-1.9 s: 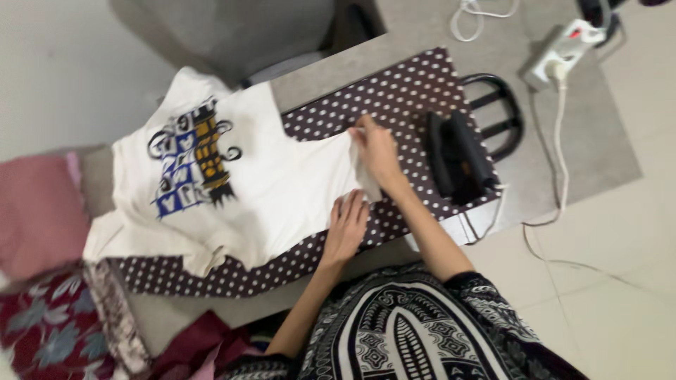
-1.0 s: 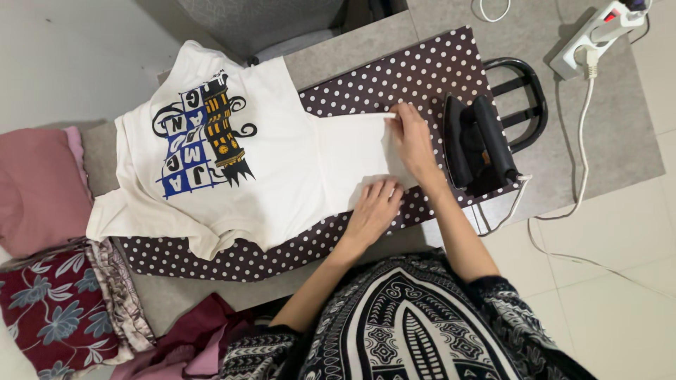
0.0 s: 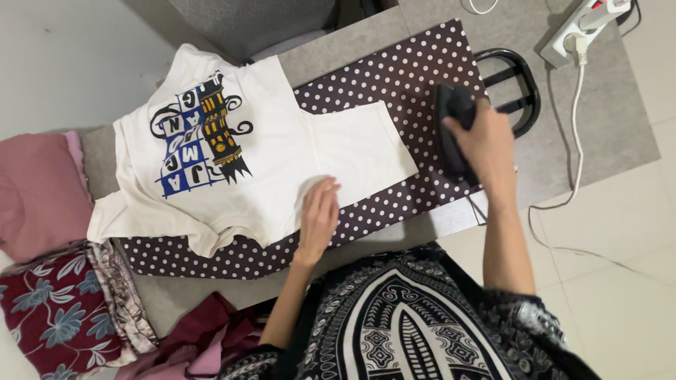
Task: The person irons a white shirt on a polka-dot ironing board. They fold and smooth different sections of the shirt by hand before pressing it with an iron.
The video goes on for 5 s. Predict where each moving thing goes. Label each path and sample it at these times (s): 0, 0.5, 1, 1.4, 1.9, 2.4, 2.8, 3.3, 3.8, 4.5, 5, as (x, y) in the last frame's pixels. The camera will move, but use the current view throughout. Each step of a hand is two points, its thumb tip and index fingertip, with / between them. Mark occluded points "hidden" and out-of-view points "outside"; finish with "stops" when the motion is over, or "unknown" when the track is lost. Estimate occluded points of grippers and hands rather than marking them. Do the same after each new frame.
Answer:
white printed t-shirt: (235, 156) (235, 156) (235, 156) (235, 156) (235, 156) (235, 156) (235, 156) (235, 156) (235, 156) (216, 166) (250, 264)
black clothes iron: (461, 135) (331, 164) (358, 154) (383, 148) (416, 139) (347, 140) (366, 126) (435, 128) (488, 132) (478, 137) (478, 137)
left hand: (334, 195)/(338, 184) (302, 173)/(295, 151) (304, 171)/(294, 148) (305, 172)/(295, 149) (308, 169)/(299, 147) (308, 167)/(302, 143) (331, 165)/(319, 140) (341, 166)/(335, 141) (338, 237)/(331, 193) (263, 178)/(255, 165) (278, 309)/(276, 309)
right hand: (446, 118)/(473, 111) (318, 151)/(338, 144) (351, 140)/(370, 136) (381, 133)/(401, 126) (419, 123)/(438, 120) (330, 131)/(347, 122) (358, 105)/(371, 99) (433, 107)/(454, 95) (477, 117)/(507, 94) (378, 161)/(380, 152) (398, 217)/(397, 207)

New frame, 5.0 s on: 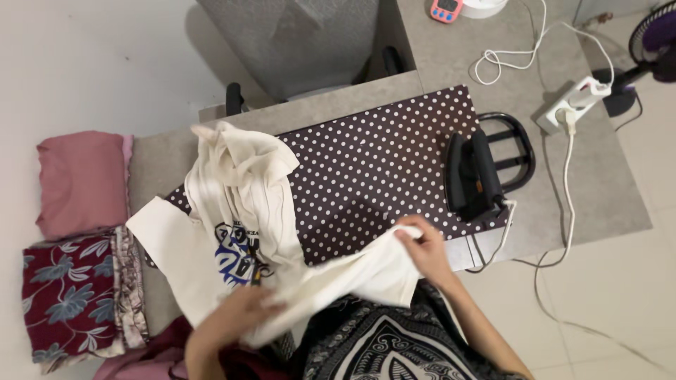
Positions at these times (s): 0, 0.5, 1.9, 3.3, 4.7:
white printed t-shirt: (259, 248) (270, 191) (272, 171) stops
black clothes iron: (473, 176) (473, 172) (374, 153) (418, 136) (575, 182)
left hand: (274, 299)/(272, 301) (287, 134)/(281, 130) (311, 184)/(302, 163) (316, 186)/(306, 164) (475, 194)/(471, 193)
right hand: (395, 230)/(395, 221) (453, 155)/(471, 137) (370, 135)/(384, 130) (414, 119)/(432, 112) (574, 191)/(584, 199)

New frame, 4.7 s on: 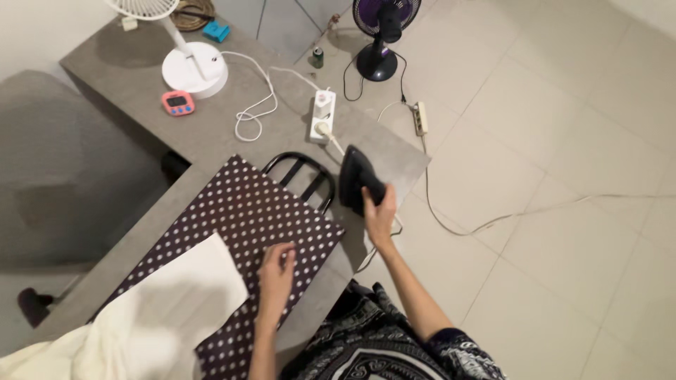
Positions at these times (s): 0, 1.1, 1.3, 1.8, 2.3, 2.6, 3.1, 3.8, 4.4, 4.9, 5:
white printed t-shirt: (116, 338) outside (154, 367) (153, 370) outside (179, 372) (325, 327) (377, 349) outside outside outside
black clothes iron: (359, 183) (374, 198) stops
left hand: (293, 253)/(296, 250) (220, 341)/(219, 339) outside outside outside outside (335, 362)/(330, 341) outside/(291, 371) outside outside outside/(330, 379)
right hand: (366, 189)/(378, 188) (235, 294)/(229, 277) (195, 331)/(186, 307) (171, 346)/(182, 320) (193, 379)/(173, 375) outside (369, 374)/(353, 361) outside/(475, 375) outside outside outside

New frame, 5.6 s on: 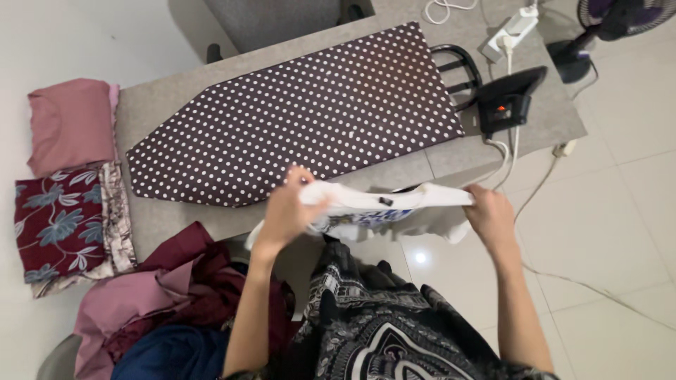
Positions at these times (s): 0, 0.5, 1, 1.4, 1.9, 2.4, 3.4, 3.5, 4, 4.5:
white printed t-shirt: (375, 211) (367, 171) (279, 114) (284, 115) (282, 118) (268, 96) (287, 107) (291, 114) (298, 125) (299, 130)
left hand: (321, 193)/(308, 185) (277, 165)/(274, 149) (196, 150)/(185, 155) (172, 148)/(179, 150) (172, 158)/(184, 163) (163, 72)/(170, 71) (168, 166)/(172, 168) (172, 177)/(177, 181) (199, 220)/(192, 217) (181, 148)/(171, 152)
right hand: (462, 200)/(464, 188) (417, 91)/(405, 92) (300, 115)/(308, 95) (367, 118)/(377, 109) (362, 118)/(374, 117) (326, 41)/(328, 45) (397, 97)/(409, 93) (405, 105)/(415, 98) (402, 131)/(406, 119) (357, 111)/(367, 94)

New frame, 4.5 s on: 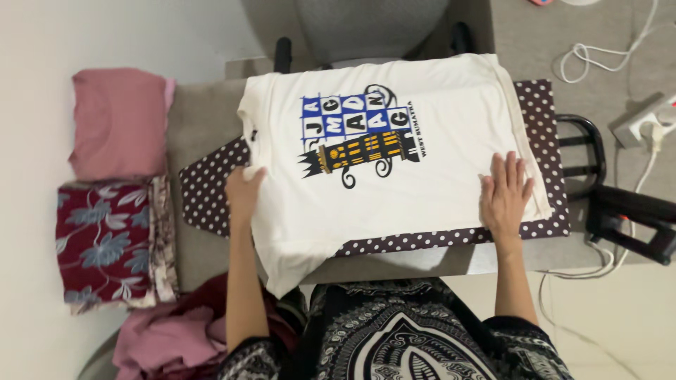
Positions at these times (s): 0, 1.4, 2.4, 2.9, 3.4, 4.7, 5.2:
black clothes iron: (632, 222) (556, 185) (548, 156) (360, 204) (478, 186) (312, 207) (302, 211)
left hand: (257, 171)/(242, 171) (435, 202)/(436, 182) (384, 196)/(364, 177) (302, 205)/(288, 188) (327, 190)/(303, 176) (252, 231)/(245, 234) (253, 229)/(253, 236)
right hand: (486, 177)/(503, 156) (550, 185)/(567, 175) (544, 136)/(569, 137) (347, 205)/(352, 195) (472, 174)/(494, 178) (290, 216)/(296, 194) (280, 219)/(289, 200)

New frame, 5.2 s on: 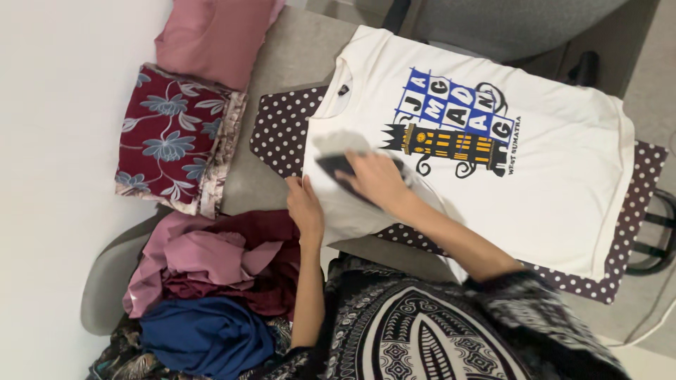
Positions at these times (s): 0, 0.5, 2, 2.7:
black clothes iron: (359, 177) (524, 216) (653, 227) outside
left hand: (306, 176)/(302, 183) (416, 182)/(403, 155) (463, 198)/(464, 167) (489, 246)/(509, 224)
right hand: (338, 177)/(353, 161) (526, 196)/(547, 210) (672, 205)/outside outside

